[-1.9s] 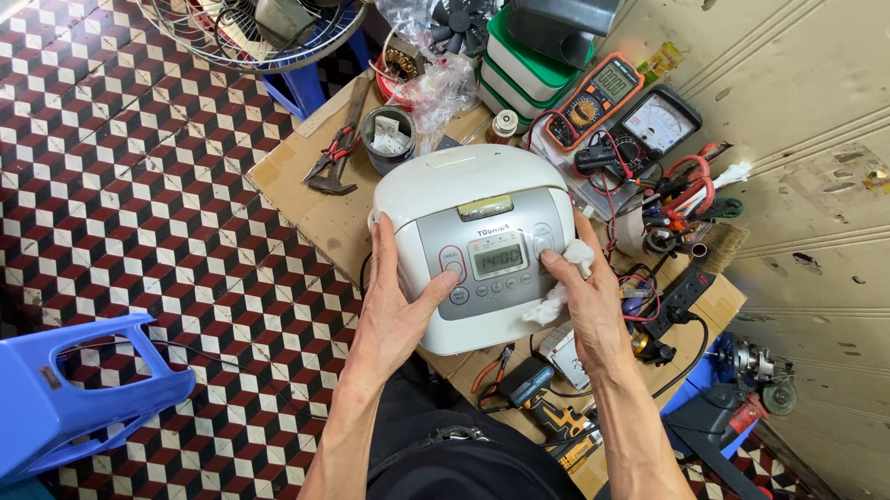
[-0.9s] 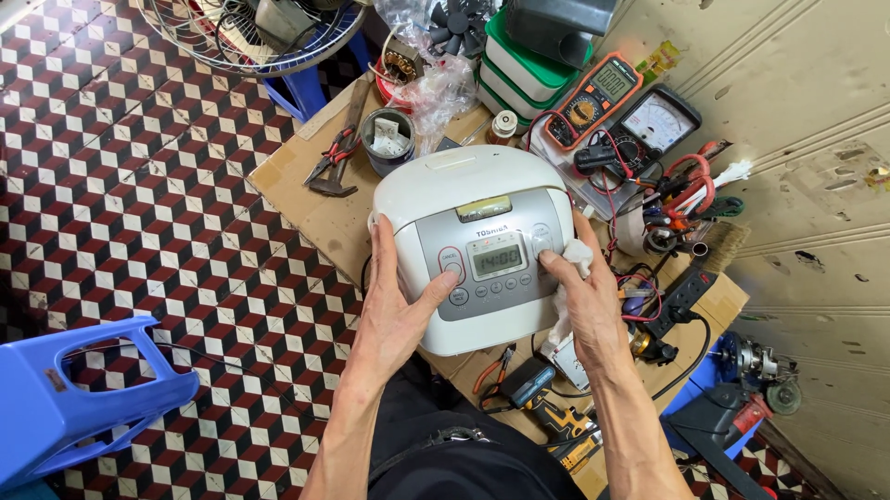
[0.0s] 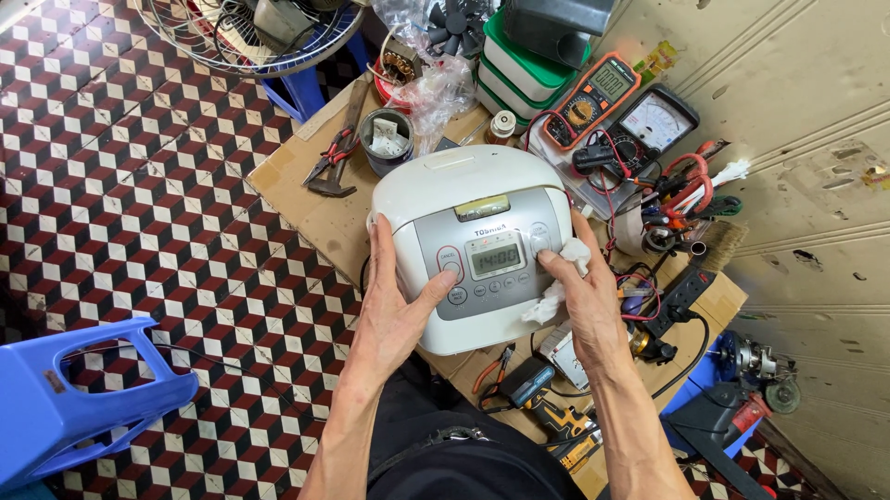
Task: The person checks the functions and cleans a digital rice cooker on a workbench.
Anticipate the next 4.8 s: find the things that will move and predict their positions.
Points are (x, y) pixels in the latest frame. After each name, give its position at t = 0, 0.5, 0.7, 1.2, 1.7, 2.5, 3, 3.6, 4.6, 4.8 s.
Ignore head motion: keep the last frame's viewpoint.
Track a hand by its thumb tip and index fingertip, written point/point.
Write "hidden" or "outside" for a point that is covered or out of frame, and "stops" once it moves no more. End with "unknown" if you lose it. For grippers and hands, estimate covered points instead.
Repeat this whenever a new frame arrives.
left hand: (453, 278)/(377, 216) (453, 278)/(377, 216) (454, 278)/(376, 214) (453, 277)/(376, 217) (453, 278)/(375, 214) (454, 279)/(376, 216) (453, 276)/(376, 215) (454, 277)/(376, 215) (457, 299)/(377, 214) (458, 304)/(377, 214)

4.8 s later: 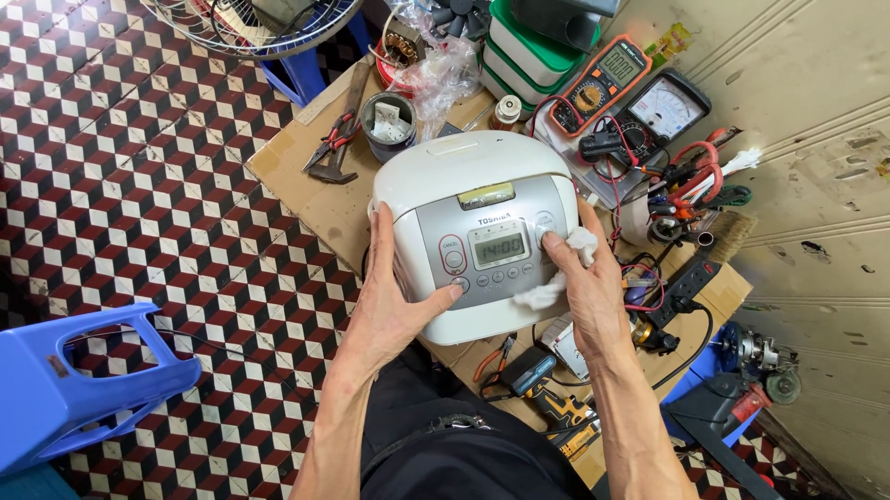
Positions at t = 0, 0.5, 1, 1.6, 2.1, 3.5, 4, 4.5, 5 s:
crumpled white tissue: (560, 276) (558, 268) (558, 269) (556, 270) (556, 258) (567, 282) (562, 277) (559, 272) (566, 283)
left hand: (459, 295)/(376, 203) (456, 283)/(378, 207) (434, 261)/(381, 209) (438, 263)/(378, 208) (454, 263)/(376, 204) (437, 254)/(379, 207) stops

